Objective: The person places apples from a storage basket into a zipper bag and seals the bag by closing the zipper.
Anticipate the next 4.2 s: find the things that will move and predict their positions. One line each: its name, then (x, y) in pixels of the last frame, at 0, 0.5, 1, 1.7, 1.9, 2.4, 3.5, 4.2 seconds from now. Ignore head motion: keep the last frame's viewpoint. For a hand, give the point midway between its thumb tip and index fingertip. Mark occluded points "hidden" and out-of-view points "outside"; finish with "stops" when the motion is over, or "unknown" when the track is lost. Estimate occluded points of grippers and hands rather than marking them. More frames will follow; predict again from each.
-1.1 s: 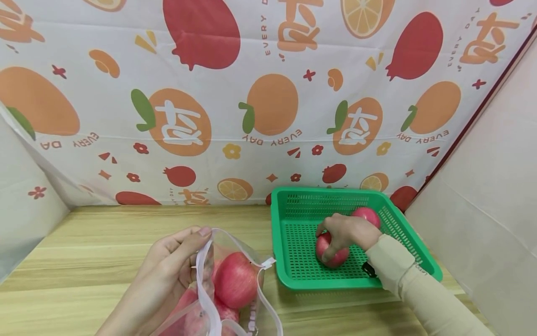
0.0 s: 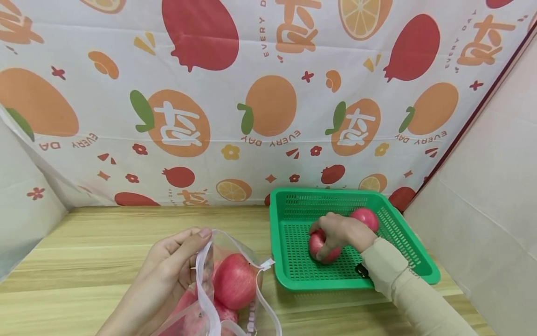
red apple: (325, 245) (322, 244) (320, 241) (318, 240) (317, 237) (316, 227) (319, 216) (323, 214)
right hand: (300, 249) (298, 247) (296, 244) (297, 242) (296, 239) (295, 230) (300, 220) (306, 218)

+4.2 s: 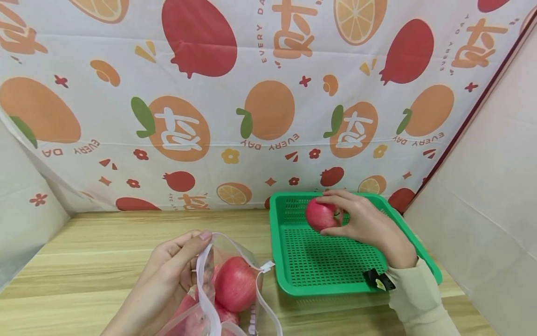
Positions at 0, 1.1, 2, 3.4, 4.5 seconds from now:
red apple: (322, 216) (328, 221) (329, 224) (318, 237) (296, 255)
right hand: (305, 220) (311, 228) (313, 234) (303, 251) (274, 274)

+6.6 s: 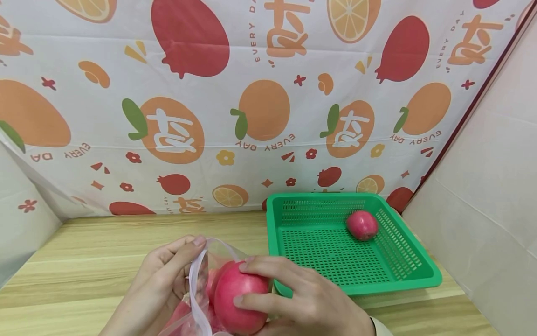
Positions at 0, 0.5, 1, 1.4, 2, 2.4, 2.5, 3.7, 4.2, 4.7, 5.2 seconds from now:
translucent mesh zipper bag: (210, 296) (208, 296) (214, 297) (215, 297) (216, 298) (213, 294) (209, 290) (182, 274) (192, 277) (199, 279) (200, 280)
red apple: (241, 299) (237, 299) (232, 316) (239, 324) (239, 322) (237, 318) (234, 314) (214, 282) (219, 285) (225, 290) (225, 290)
left hand: (187, 256) (187, 258) (192, 259) (194, 257) (188, 257) (172, 250) (164, 245) (110, 226) (127, 229) (140, 231) (142, 231)
right hand: (228, 326) (225, 328) (226, 318) (230, 312) (255, 278) (271, 255) (278, 248) (335, 206) (344, 203) (353, 197) (358, 191)

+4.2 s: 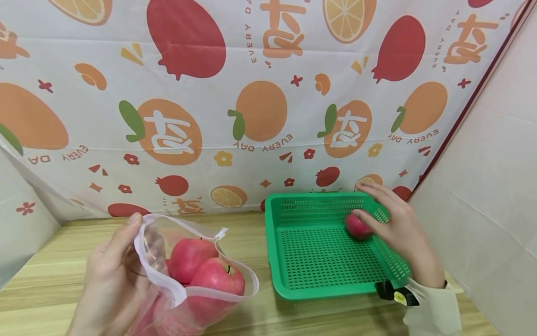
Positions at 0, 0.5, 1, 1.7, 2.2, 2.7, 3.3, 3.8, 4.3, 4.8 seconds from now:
translucent mesh zipper bag: (190, 278) (197, 280) (198, 280) (199, 281) (199, 282) stops
red apple: (217, 286) (223, 290) (223, 291) (223, 293) stops
left hand: (125, 231) (138, 232) (140, 232) (142, 232) (143, 232) (144, 233) (145, 233) (146, 233) stops
right hand: (341, 203) (351, 196) (355, 191) (352, 185) (341, 184) (336, 191) (331, 200) (330, 206) (333, 217) (334, 224)

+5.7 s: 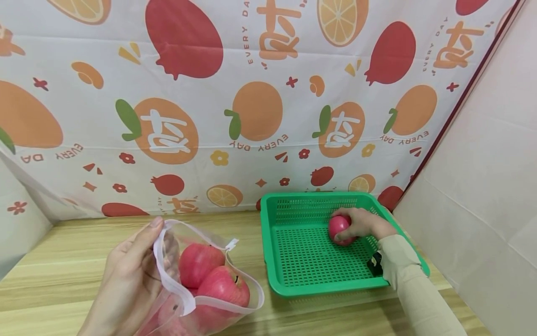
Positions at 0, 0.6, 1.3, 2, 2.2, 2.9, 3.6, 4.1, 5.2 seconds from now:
red apple: (341, 230) (334, 231) (332, 223) (330, 213) (330, 210) (334, 202) (335, 200) (338, 199) (340, 203)
right hand: (320, 229) (313, 231) (313, 222) (313, 212) (314, 209) (320, 201) (321, 198) (323, 198) (327, 202)

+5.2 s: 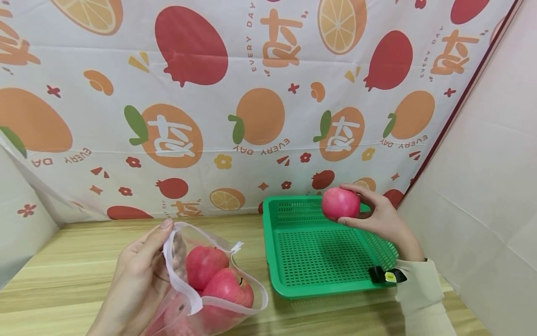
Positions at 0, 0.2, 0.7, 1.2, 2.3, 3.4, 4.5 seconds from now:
red apple: (341, 204) (342, 206) (343, 213) (345, 218) (326, 226) (288, 243) (261, 264)
left hand: (156, 237) (156, 236) (156, 236) (157, 235) (162, 237) (165, 240) (174, 242)
right hand: (328, 204) (330, 205) (331, 214) (334, 221) (314, 231) (278, 254) (248, 283)

